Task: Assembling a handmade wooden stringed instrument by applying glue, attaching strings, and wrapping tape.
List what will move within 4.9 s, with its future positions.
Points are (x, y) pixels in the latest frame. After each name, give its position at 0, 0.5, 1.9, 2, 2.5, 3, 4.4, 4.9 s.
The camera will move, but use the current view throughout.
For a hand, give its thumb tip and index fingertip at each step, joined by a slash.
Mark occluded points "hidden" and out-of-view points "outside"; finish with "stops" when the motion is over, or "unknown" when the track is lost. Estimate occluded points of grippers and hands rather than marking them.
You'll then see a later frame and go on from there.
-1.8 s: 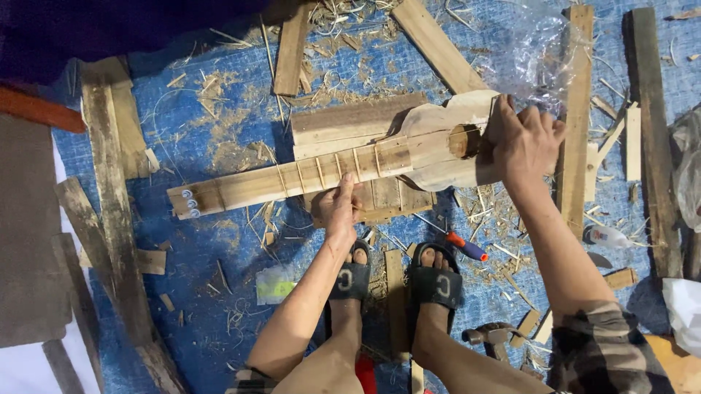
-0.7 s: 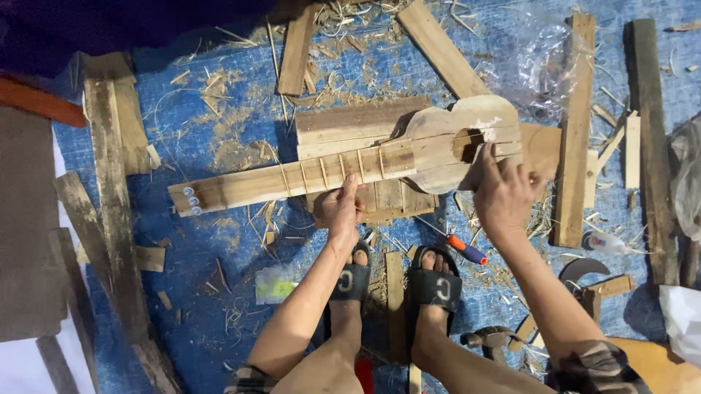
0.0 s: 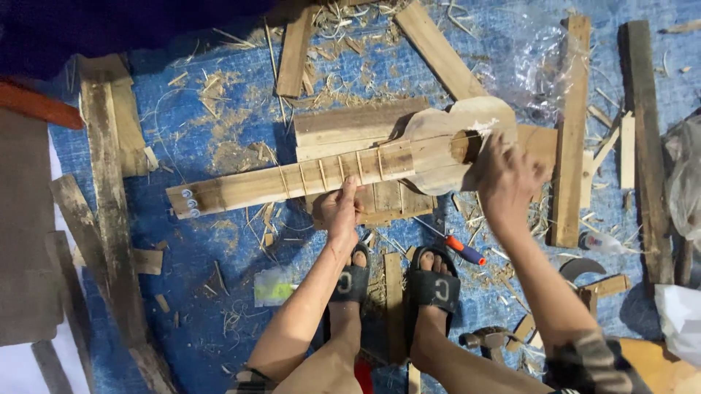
curled piece of sandpaper: (481, 160) (476, 170) (482, 252) (481, 256) (475, 261) stops
left hand: (352, 176)/(362, 186) (352, 176)/(362, 186) (353, 177)/(362, 186) (354, 176)/(363, 185) (354, 176)/(362, 188) (394, 232)/(408, 232) (451, 203)/(454, 197) (478, 199)/(470, 183)
right hand: (496, 163)/(495, 133) (494, 161)/(490, 142) (481, 263)/(495, 245) (473, 277)/(487, 261) (473, 341)/(467, 335) (475, 295)/(463, 281) (464, 216)/(466, 211) (471, 205)/(471, 205)

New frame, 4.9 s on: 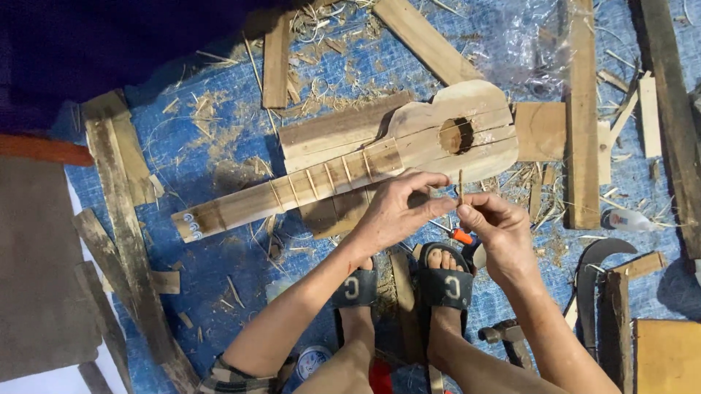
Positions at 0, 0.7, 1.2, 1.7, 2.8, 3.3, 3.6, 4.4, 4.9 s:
thin wooden stick with strings: (460, 188) (440, 206) (433, 213) (463, 203) (557, 187) (509, 213) (460, 254) (455, 237) (502, 195)
left hand: (454, 203)/(450, 183) (444, 224)/(440, 217) (425, 225)/(426, 220) (401, 221)/(399, 223) (289, 263)/(298, 266) (293, 270)/(284, 262) (380, 219)/(393, 195) (452, 250)/(455, 250) (419, 217)/(423, 212)
right hand: (455, 206)/(456, 205) (440, 232)/(440, 230) (438, 234)/(434, 235) (465, 230)/(461, 226) (558, 220)/(556, 215) (515, 237)/(507, 225) (472, 250)/(470, 242) (465, 253)/(473, 225) (496, 216)/(508, 215)

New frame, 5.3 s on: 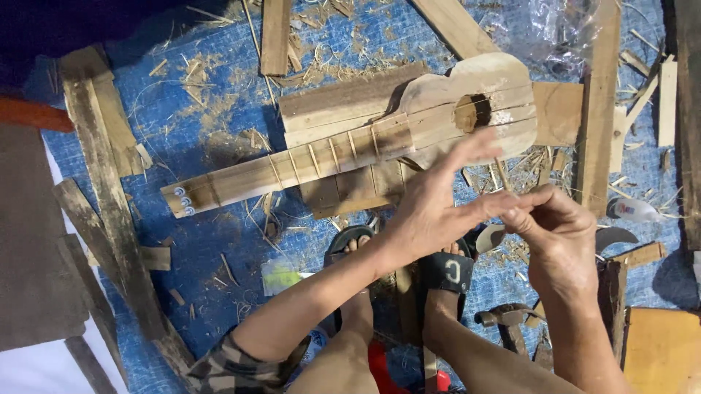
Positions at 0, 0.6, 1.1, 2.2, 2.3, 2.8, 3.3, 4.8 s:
thin wooden stick with strings: (503, 178) (500, 176) (515, 118) (500, 93) stops
left hand: (504, 201)/(493, 140) (481, 187)/(484, 192) (458, 138)/(458, 150) (435, 120)/(443, 112) (432, 125)/(439, 117) (423, 123)/(436, 117) (424, 123)/(430, 121) (415, 123)/(422, 120)
right hand: (506, 210)/(514, 206) (498, 203)/(499, 207) (512, 139)/(513, 144) (505, 113)/(511, 117) (508, 113)/(510, 116) (507, 110)/(510, 111) (503, 111)/(508, 110) (505, 112)/(506, 116)

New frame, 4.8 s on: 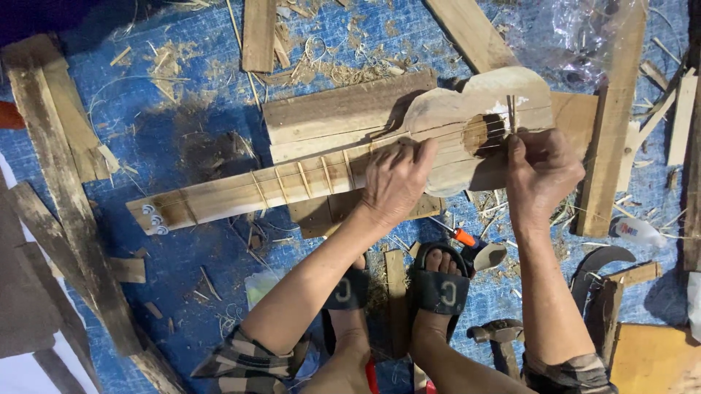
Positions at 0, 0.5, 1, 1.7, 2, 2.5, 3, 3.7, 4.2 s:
left hand: (419, 148)/(426, 147) (413, 147)/(424, 152) (411, 148)/(422, 152) (410, 179)/(404, 176) (408, 197)/(395, 183) (400, 182)/(383, 169) (370, 156)/(372, 157) (310, 159)/(307, 165) (277, 171)/(248, 156)

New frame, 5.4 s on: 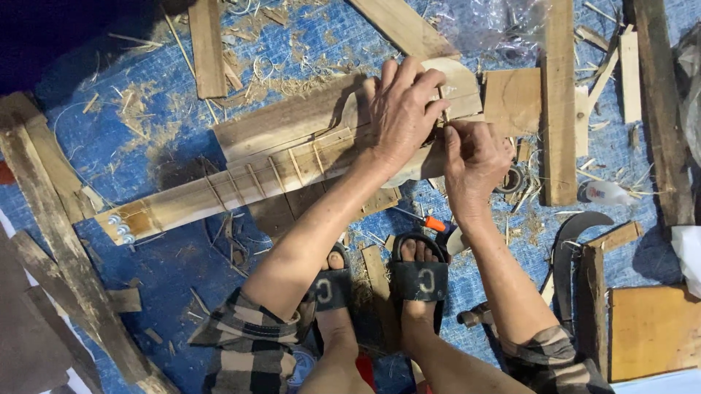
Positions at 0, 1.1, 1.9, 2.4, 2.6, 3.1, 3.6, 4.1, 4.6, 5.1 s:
roll of black tape: (509, 178) (504, 180) (473, 250) (439, 282) (444, 293) (452, 314) (478, 292) (470, 272) (480, 273) (477, 266)
left hand: (448, 106)/(440, 83) (412, 73)/(401, 56) (461, 252)/(456, 239) (435, 267)/(429, 252) (425, 265)/(422, 264) (416, 275)/(411, 278) (401, 256)/(392, 253) (402, 261)/(407, 241) (403, 286)/(408, 259) (411, 256)/(410, 241)
right hand: (450, 127)/(455, 134) (491, 187)/(501, 180) (485, 264)/(478, 259) (455, 307)/(450, 290) (454, 327)/(461, 300) (456, 339)/(469, 321) (484, 305)/(505, 292) (487, 287)/(484, 268) (480, 302)/(500, 272) (463, 275)/(490, 272)

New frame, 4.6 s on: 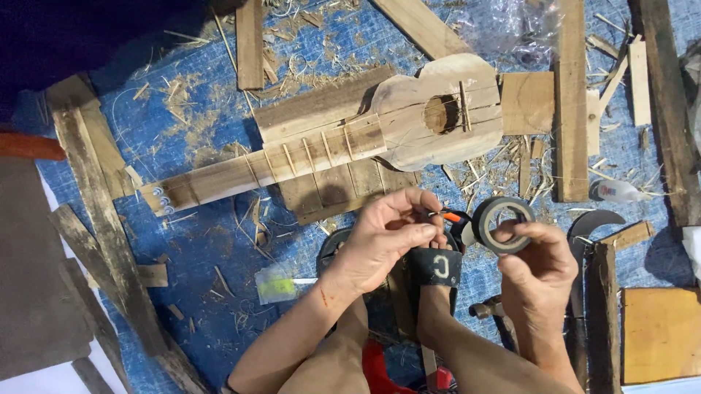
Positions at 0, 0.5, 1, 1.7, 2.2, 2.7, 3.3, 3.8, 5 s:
roll of black tape: (504, 224) (500, 219) (477, 243) (487, 256) (491, 269) (492, 192) (522, 193) (543, 119) (543, 139)
left hand: (435, 232)/(439, 210) (442, 206)/(442, 194) (432, 185)/(432, 183) (427, 182)/(430, 188) (427, 173)/(428, 180) (463, 109)/(465, 112) (466, 20)/(463, 21) (547, 106)/(539, 106) (546, 121)/(546, 118)
right hand: (501, 258)/(520, 232) (486, 236)/(511, 232) (460, 254)/(482, 255) (477, 272)/(502, 260) (463, 263)/(478, 251) (483, 201)/(511, 192) (537, 196)/(532, 187) (516, 154)/(523, 134) (524, 155)/(529, 148)

